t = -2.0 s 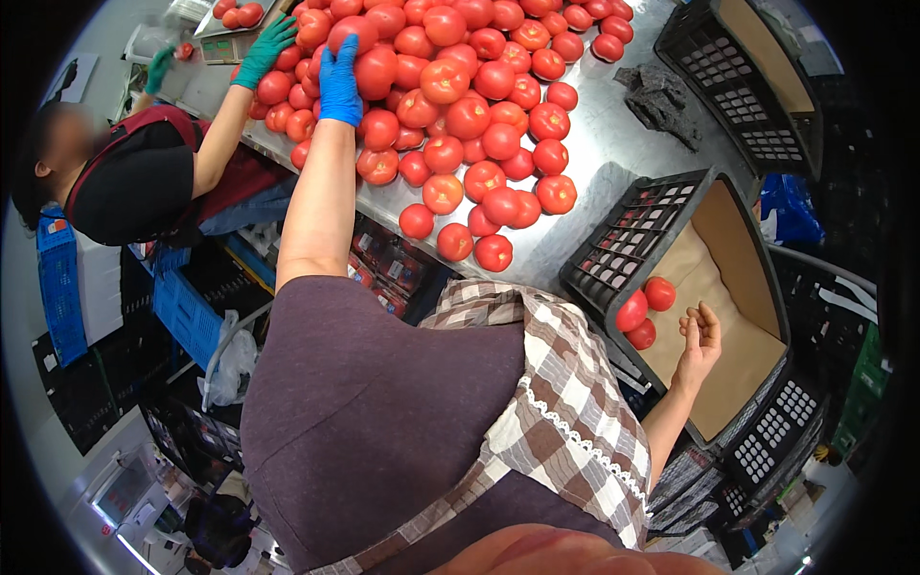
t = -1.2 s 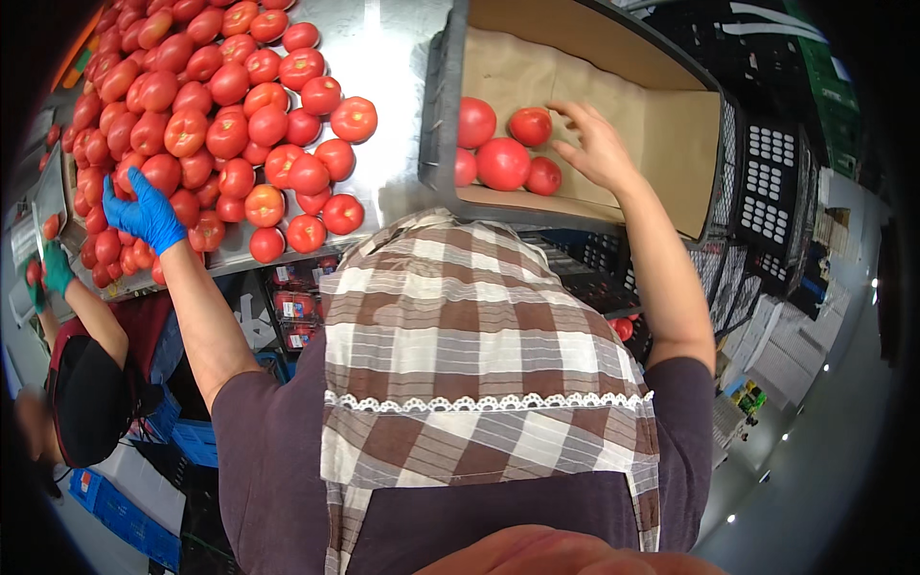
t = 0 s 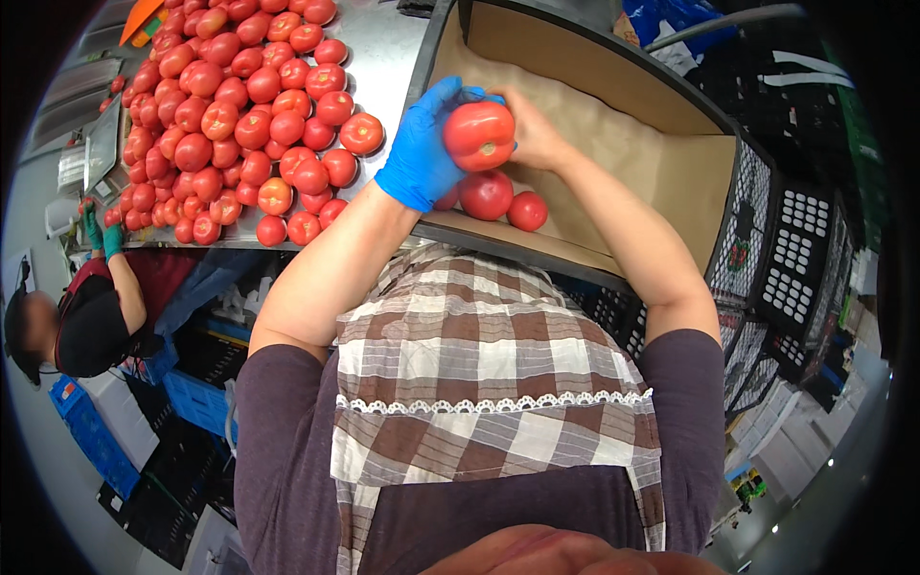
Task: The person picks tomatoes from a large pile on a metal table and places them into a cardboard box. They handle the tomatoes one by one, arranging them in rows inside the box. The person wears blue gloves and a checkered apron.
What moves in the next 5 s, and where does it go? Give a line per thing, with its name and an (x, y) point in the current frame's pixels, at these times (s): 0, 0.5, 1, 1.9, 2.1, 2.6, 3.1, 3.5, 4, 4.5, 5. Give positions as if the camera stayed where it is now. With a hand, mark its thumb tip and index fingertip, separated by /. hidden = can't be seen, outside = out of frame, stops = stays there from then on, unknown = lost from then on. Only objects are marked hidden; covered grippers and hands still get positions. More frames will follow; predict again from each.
red tomato: (479, 135) (493, 181) (498, 168) (497, 176) (498, 180) (493, 188) (387, 165) (241, 233) (238, 283) (248, 287) (264, 282)
large red tomato: hidden (560, 136) (530, 97) (518, 98) (521, 98) (519, 97) (332, 71) (181, 209) (197, 261) (209, 272) (222, 269)
large orange-red tomato: (486, 194) (486, 194) (493, 207) (588, 171) (586, 172) (577, 172) (392, 111) (215, 194) (232, 247) (240, 250) (229, 260)
left hand: (448, 85)/(475, 88) (525, 130)/(531, 125) (498, 85)/(539, 115) (482, 87)/(533, 114) (480, 87)/(536, 122) (480, 89)/(545, 127) (318, 88)/(405, 70) (184, 215)/(213, 178) (194, 271)/(219, 246) (207, 278)/(230, 256) (225, 279)/(242, 256)
right hand: (481, 142)/(479, 104) (592, 105)/(536, 122) (516, 205)/(502, 170) (633, 166)/(568, 144) (636, 165)/(562, 153) (628, 164)/(576, 169) (536, 89)/(506, 88) (495, 108)/(477, 103) (503, 108)/(486, 100) (435, 134)/(428, 104) (264, 256)/(224, 249)

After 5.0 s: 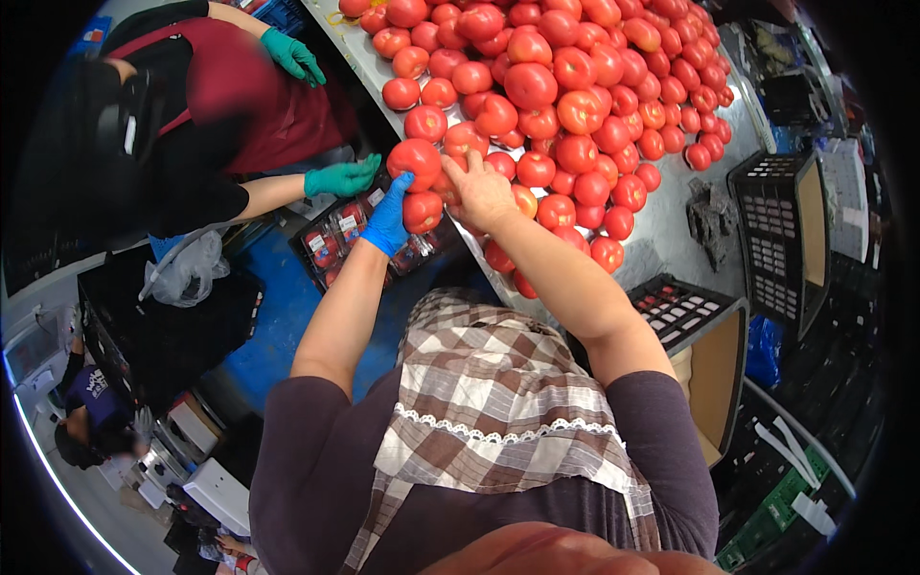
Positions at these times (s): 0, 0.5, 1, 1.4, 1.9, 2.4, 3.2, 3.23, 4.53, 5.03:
red tomato: (421, 210) (433, 158) (436, 123) hidden hidden hidden hidden hidden hidden hidden
large red tomato: (414, 162) (442, 107) (439, 79) (452, 110) hidden hidden hidden hidden hidden hidden
large orange-red tomato: (448, 178) outside hidden hidden hidden hidden hidden hidden hidden hidden
small red tomato: (623, 397) (623, 397) (623, 397) (623, 397) (623, 397) (620, 380) (700, 326) (699, 326) (497, 160) (487, 137)
small red tomato: (618, 355) (618, 355) (618, 355) (618, 355) (618, 355) (618, 355) (643, 338) (660, 345) (484, 200) (463, 202)
left hand: (405, 171)/(424, 169) (439, 116)/(445, 112) (434, 85)/(442, 93) (446, 106)/(433, 92) (500, 139)/(501, 118) (694, 335)/(698, 327) (699, 284)/(689, 302) (699, 283)/(689, 301) (502, 172)/(482, 144) (488, 157)/(469, 119)
right hand: (459, 205)/(444, 160) (518, 16)/outside (607, 247)/(616, 220) (653, 316)/(664, 304) (689, 360)/(701, 353) (605, 382)/(612, 360) (626, 344)/(634, 318) (647, 346)/(654, 324) (677, 370)/(698, 359) (652, 435)/(654, 437)

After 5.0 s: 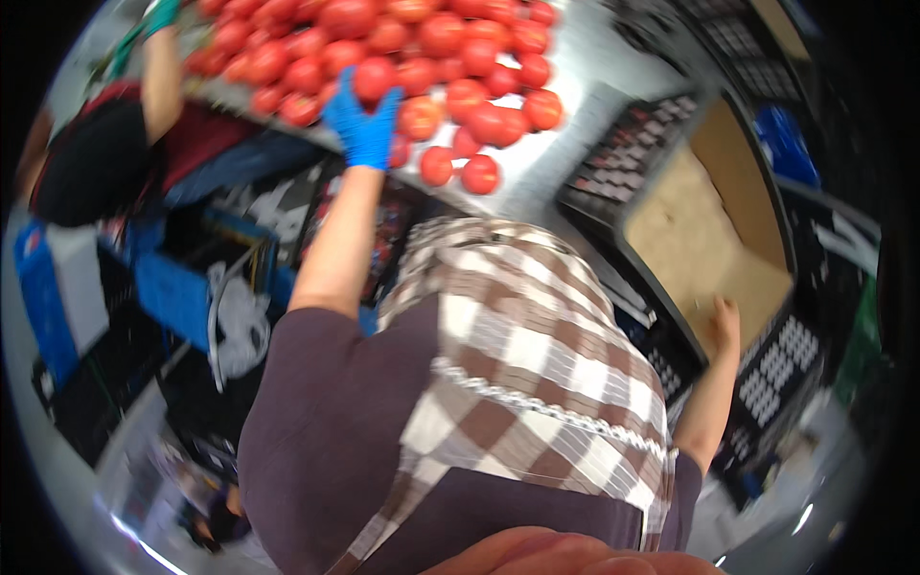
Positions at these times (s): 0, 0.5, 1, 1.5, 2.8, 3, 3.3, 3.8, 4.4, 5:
brown paper liner sheet: (693, 252) (693, 252) (705, 230) (660, 198) (728, 222) (781, 286) (736, 427) (633, 482) hidden hidden
red tomato: hidden hidden hidden hidden hidden hidden hidden hidden (736, 89) (716, 89)
left hand: (393, 93)/(350, 74) (499, 94)/(489, 52) (675, 235)/(707, 215) (663, 201)/(694, 175) (699, 197)/(732, 182) (733, 194)/(761, 178) (691, 158)/(712, 146) (653, 76)/(661, 64) outside outside
right hand: (716, 292)/(719, 292) (690, 256)/(695, 232) (692, 215)/(692, 211) (705, 222)/(721, 229) (750, 232)/(751, 230) (786, 330)/(785, 328) (693, 480)/(694, 479) (602, 491)/(603, 480) (763, 288)/(767, 280) (714, 101)/(730, 107)

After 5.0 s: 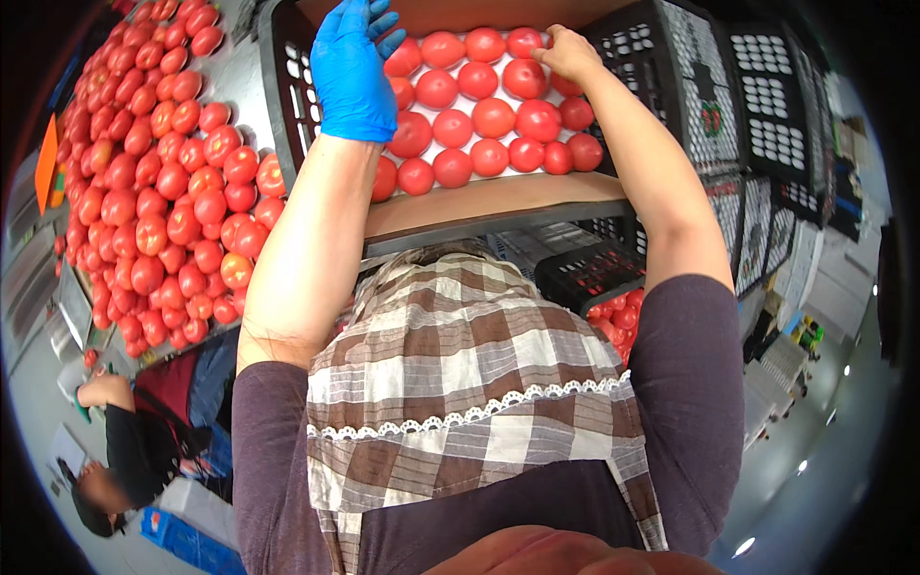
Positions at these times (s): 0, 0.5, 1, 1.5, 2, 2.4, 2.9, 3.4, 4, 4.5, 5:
red tomato: (526, 43) (525, 30) (690, 264) hidden hidden hidden hidden hidden hidden hidden hidden
large red tomato: (523, 79) (523, 79) (523, 79) (523, 79) (517, 52) (510, 37) (449, 2) outside (439, 27) (466, 90) (467, 105)
orange-red tomato: (484, 45) (484, 45) (484, 45) (484, 45) (484, 45) (484, 45) (493, 35) (497, 26) (533, 23) (517, 30) (506, 37)
left hand: (345, 7)/outside outside outside outside outside (471, 23)/outside (484, 35)/outside outside outside (479, 21)/(491, 37) (503, 50)/(496, 31)
right hand: (532, 50)/(551, 32) (521, 34)/(549, 16) (684, 264)/(693, 267) (657, 280)/(683, 291) (525, 66)/(526, 37) (510, 10)/(494, 42) (472, 47)/(499, 22) (487, 51)/(502, 4) (581, 5)/(509, 17) (510, 71)/outside (512, 48)/(519, 1)

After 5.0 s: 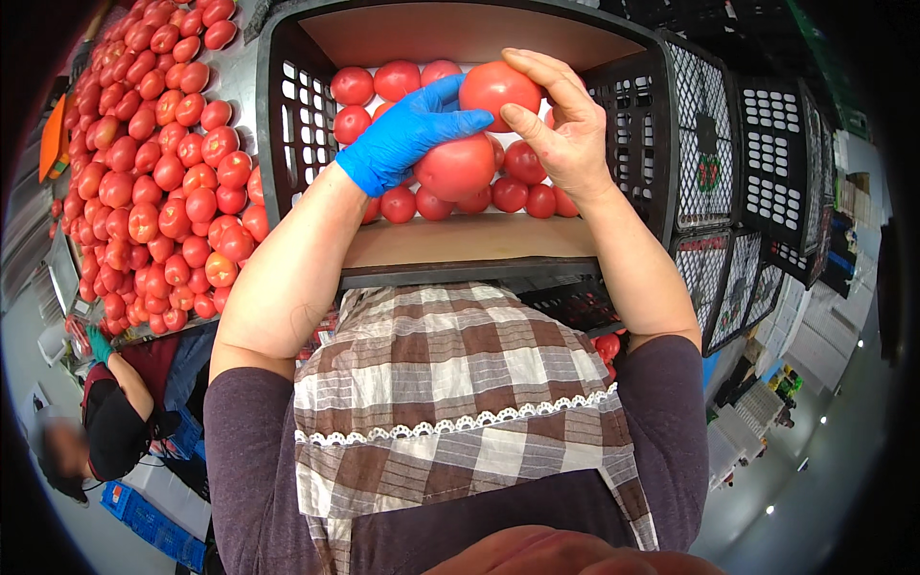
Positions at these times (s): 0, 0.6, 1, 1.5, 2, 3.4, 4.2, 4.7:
large red tomato: (456, 164) (457, 161) (452, 168) (436, 132) (432, 107) (455, 155) (465, 147) (261, 75)
orange-red tomato: (499, 93) (491, 96) (494, 97) (534, 97) (527, 104) stops
red tomato: (566, 79) (566, 79) (566, 79) (566, 79) (561, 90) (443, 122) (467, 113) (112, 131)
orange-red tomato: (557, 116) (557, 116) (557, 116) (557, 116) (557, 116) (556, 118) (546, 105) (282, 6)
left hand: (490, 113)/(491, 87) (492, 129)/(481, 76) (488, 112)/(490, 98) (434, 69)/(450, 77) (402, 54)/(427, 56) (444, 53)/(495, 81) (435, 53)/(507, 88) (173, 63)/outside
right hand: (500, 110)/(510, 61) (505, 100)/(510, 67) (492, 117)/(496, 54) (528, 105)/(547, 80) (559, 107)/(582, 78) (549, 166)/(568, 76) (568, 130)/(569, 90) (551, 110)/(544, 93)

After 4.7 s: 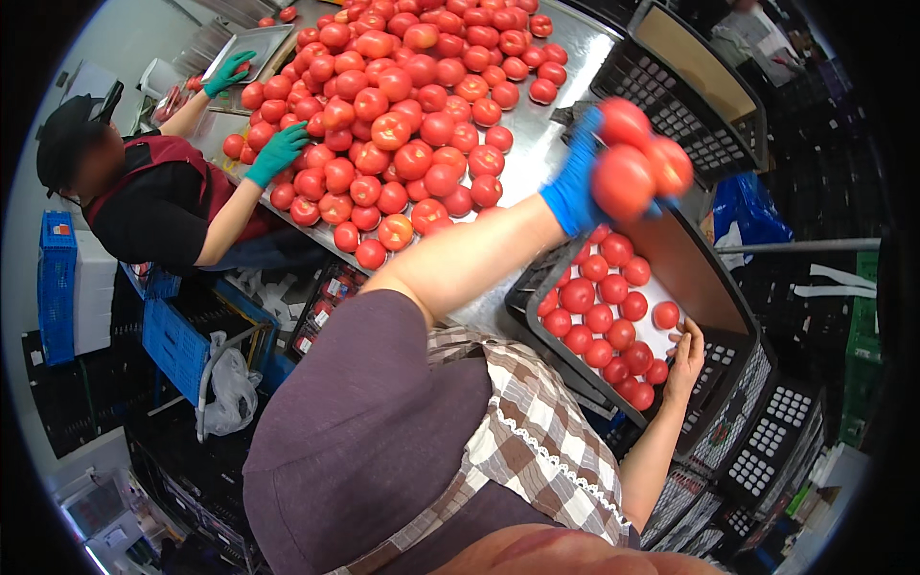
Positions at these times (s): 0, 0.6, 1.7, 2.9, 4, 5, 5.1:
large red tomato: (622, 181) outside hidden hidden hidden hidden hidden
red tomato: (637, 356) (637, 356) (637, 356) (655, 351) (673, 353) (658, 354) (657, 349)
red tomato: (640, 395) (640, 395) (640, 395) (640, 395) (660, 372) (660, 309) (658, 311)
left hand: (595, 107)/(655, 143) outside (647, 314)/(641, 325) (653, 332)/(646, 327) (656, 329)/(648, 336) (662, 306)/(653, 317) (660, 304)/(651, 316)
right hand: (685, 330)/(686, 318) (664, 350)/(663, 346) (638, 358)/(647, 329) (644, 365)/(665, 338) (654, 391)/(672, 359) (654, 375)/(670, 343) (663, 371)/(677, 341)

